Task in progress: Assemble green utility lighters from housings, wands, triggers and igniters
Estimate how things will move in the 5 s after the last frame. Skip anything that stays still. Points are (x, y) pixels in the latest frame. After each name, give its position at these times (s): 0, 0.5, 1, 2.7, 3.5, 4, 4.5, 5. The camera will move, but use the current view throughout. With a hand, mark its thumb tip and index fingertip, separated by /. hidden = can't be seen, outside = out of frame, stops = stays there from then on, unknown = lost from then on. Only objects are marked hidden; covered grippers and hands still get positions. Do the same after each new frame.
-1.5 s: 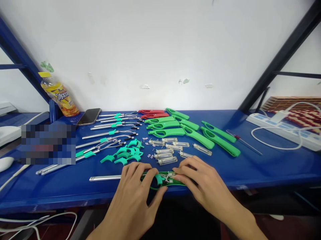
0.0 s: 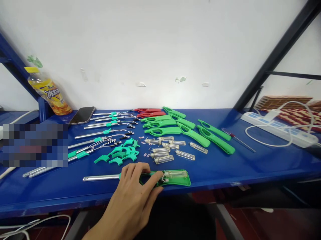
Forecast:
green utility lighter with metal wand: (160, 178) (159, 178) (160, 179) (154, 175) (147, 175) (147, 176) (148, 178) (147, 180)
green housing half shell: (215, 129) (215, 129) (215, 129) (212, 139) (159, 175) (161, 176) (162, 177) (161, 178)
left hand: (154, 184)/(162, 174) (154, 183)/(163, 175) (153, 183)/(163, 176) (133, 170)/(142, 159) (133, 170)/(146, 164) (130, 170)/(146, 168) (122, 176)/(149, 168) (120, 175)/(128, 177)

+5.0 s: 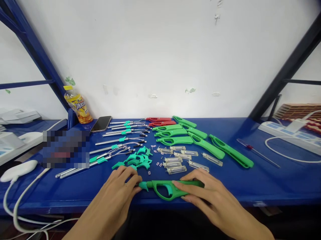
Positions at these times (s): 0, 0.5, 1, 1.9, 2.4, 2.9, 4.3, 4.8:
green utility lighter with metal wand: (160, 189) (162, 185) (168, 189) (170, 196) (168, 217) (168, 214) (165, 199) hidden
green housing half shell: (176, 188) (178, 187) (184, 193) (190, 197) (189, 221) (187, 218) (177, 210) hidden
left hand: (135, 182)/(142, 184) (144, 184)/(151, 175) (144, 185)/(161, 178) (145, 198)/(162, 186) (147, 220)/(150, 225) (139, 217)/(146, 221) (144, 188)/(161, 178) (138, 186)/(157, 186)
right hand: (186, 196)/(171, 182) (183, 194)/(174, 177) (184, 202)/(179, 183) (181, 211)/(181, 193) outside/(183, 204) (194, 238)/(181, 202) unknown

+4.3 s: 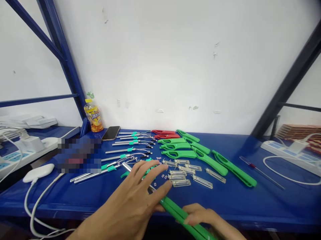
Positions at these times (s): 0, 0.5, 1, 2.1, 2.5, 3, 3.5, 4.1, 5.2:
green utility lighter with metal wand: (173, 209) hidden hidden (199, 178) (197, 178) (202, 173) (167, 173) (153, 179) (150, 184)
green housing half shell: (185, 221) hidden hidden (207, 192) (206, 192) (209, 188) (175, 190) (163, 193) (158, 193)
left hand: (153, 198)/(169, 189) (148, 196)/(165, 197) (153, 193)/(167, 195) (154, 194)/(167, 196) (154, 193)/(166, 197) (156, 193)/(169, 195) (163, 197)/(159, 163) (165, 194)/(161, 177) (159, 188)/(159, 184)

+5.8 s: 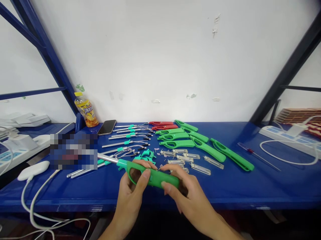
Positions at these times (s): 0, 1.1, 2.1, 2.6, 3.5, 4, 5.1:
green utility lighter with metal wand: (143, 174) (157, 179) (161, 191) (160, 191) (163, 189) stops
left hand: (148, 169)/(149, 169) (160, 204)/(170, 192) (158, 196)/(166, 181) (154, 195)/(165, 182) (152, 192)/(170, 184) (150, 195)/(170, 185) (150, 195)/(171, 187)
right hand: (162, 183)/(159, 171) (186, 184)/(169, 173) (178, 156)/(175, 157) (178, 153)/(176, 157) (181, 155)/(178, 157) (177, 157)/(174, 159) (187, 174)/(192, 179)

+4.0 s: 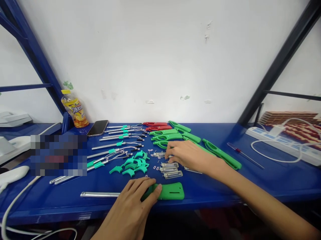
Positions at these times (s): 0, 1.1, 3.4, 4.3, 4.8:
red-handled screwdriver: (243, 154) (243, 154) hidden (197, 167) (189, 168)
left hand: (143, 199)/(164, 188) (143, 198)/(165, 189) (145, 197)/(163, 187) (150, 197)/(166, 186) (150, 197)/(165, 185)
right hand: (171, 159)/(168, 160) (181, 175)/(185, 180) unknown

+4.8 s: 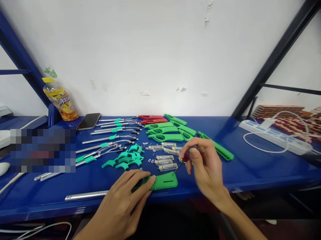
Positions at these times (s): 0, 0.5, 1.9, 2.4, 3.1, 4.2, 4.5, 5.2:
red-handled screwdriver: (184, 161) (185, 161) (178, 162) (180, 163) (182, 163) (206, 175) (194, 174) (197, 174)
right hand: (192, 149)/(187, 146) (193, 148)/(188, 147) (179, 155)/(172, 139) (181, 157)/(171, 144) (183, 156)/(178, 143) (181, 158)/(174, 145) (182, 159)/(174, 153) (184, 160)/(180, 147)

